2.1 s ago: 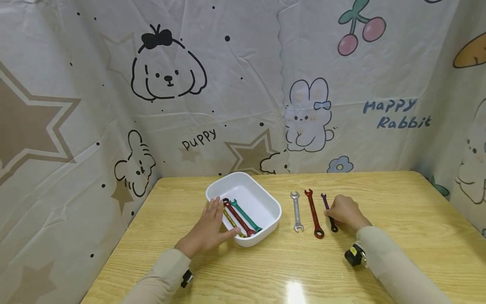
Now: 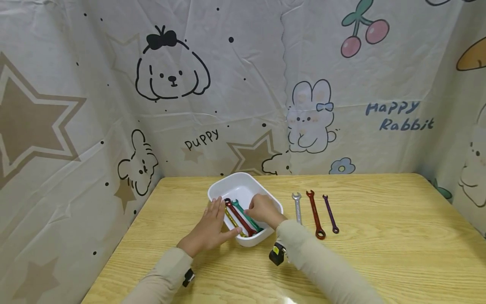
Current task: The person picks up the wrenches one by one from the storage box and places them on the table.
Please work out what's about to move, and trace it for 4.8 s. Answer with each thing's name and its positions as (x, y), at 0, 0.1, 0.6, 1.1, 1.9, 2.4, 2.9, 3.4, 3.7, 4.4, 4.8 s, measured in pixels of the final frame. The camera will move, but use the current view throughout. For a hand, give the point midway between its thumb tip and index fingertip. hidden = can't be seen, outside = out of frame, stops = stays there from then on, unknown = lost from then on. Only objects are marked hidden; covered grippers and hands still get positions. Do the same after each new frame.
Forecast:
green wrench: (248, 216) (247, 216) (247, 216) (247, 215) (247, 216) (247, 216) (248, 213) (248, 205) (254, 197) (289, 189) (319, 191)
right hand: (247, 211) (247, 213) (249, 216) (251, 216) (251, 219) (249, 218) (248, 215) (249, 207) (253, 199) (287, 189) (315, 191)

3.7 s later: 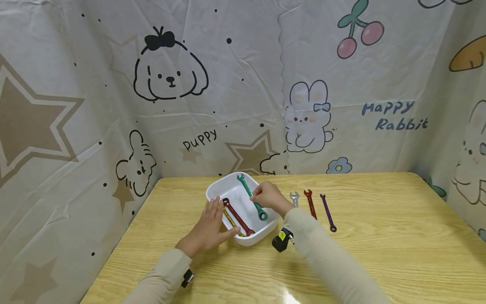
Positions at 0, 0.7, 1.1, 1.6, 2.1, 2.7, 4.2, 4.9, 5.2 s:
green wrench: (252, 197) (287, 188) (317, 190) (337, 201) (342, 210) stops
right hand: (252, 198) (285, 188) (312, 190) (332, 202) (339, 209) (338, 213) (339, 215) (338, 213) (327, 200)

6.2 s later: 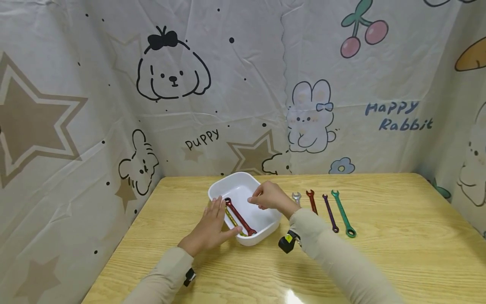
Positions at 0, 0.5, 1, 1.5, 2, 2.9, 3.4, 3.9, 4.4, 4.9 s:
red wrench: (241, 217) (241, 217) (241, 217) (241, 217) (242, 217) (242, 215) (242, 209) (246, 200) (271, 187) (313, 184)
right hand: (250, 200) (241, 213) (241, 219) (243, 220) (243, 220) (243, 217) (242, 212) (246, 203) (269, 189) (309, 187)

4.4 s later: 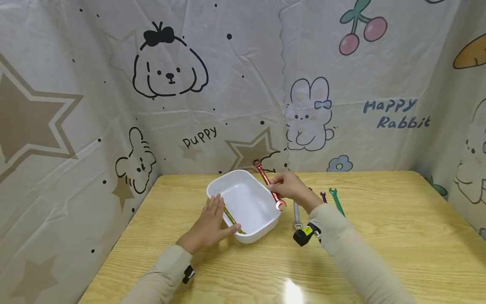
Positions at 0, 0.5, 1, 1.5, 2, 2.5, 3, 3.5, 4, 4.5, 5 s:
red wrench: (270, 185) (311, 183) (350, 200) (356, 211) stops
right hand: (268, 188) (307, 185) (346, 202) (353, 213) (353, 216) (354, 216) (354, 217) (354, 216) (345, 203) (306, 186) (268, 188)

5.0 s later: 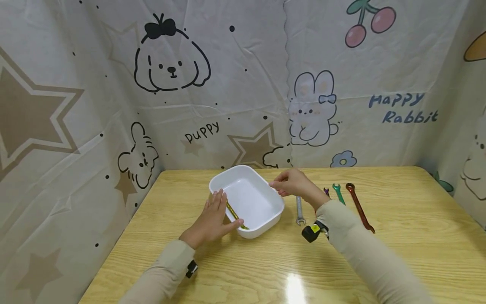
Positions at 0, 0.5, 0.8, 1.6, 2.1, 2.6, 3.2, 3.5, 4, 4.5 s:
gold wrench: (234, 214) (234, 214) (234, 214) (235, 213) (235, 214) (236, 213) (236, 212) (239, 206) (253, 189) (295, 183)
right hand: (271, 184) (244, 198) (238, 209) (237, 218) (239, 218) (240, 218) (240, 217) (242, 210) (254, 194) (295, 188)

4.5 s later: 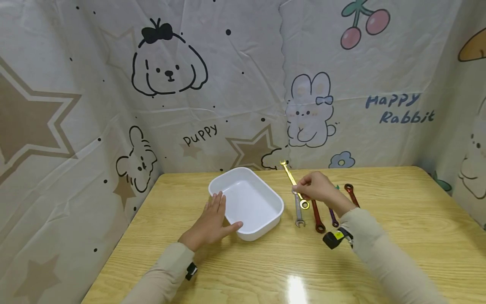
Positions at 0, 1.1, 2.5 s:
gold wrench: (294, 184) (369, 206) (371, 209)
right hand: (293, 189) (366, 209) (370, 213)

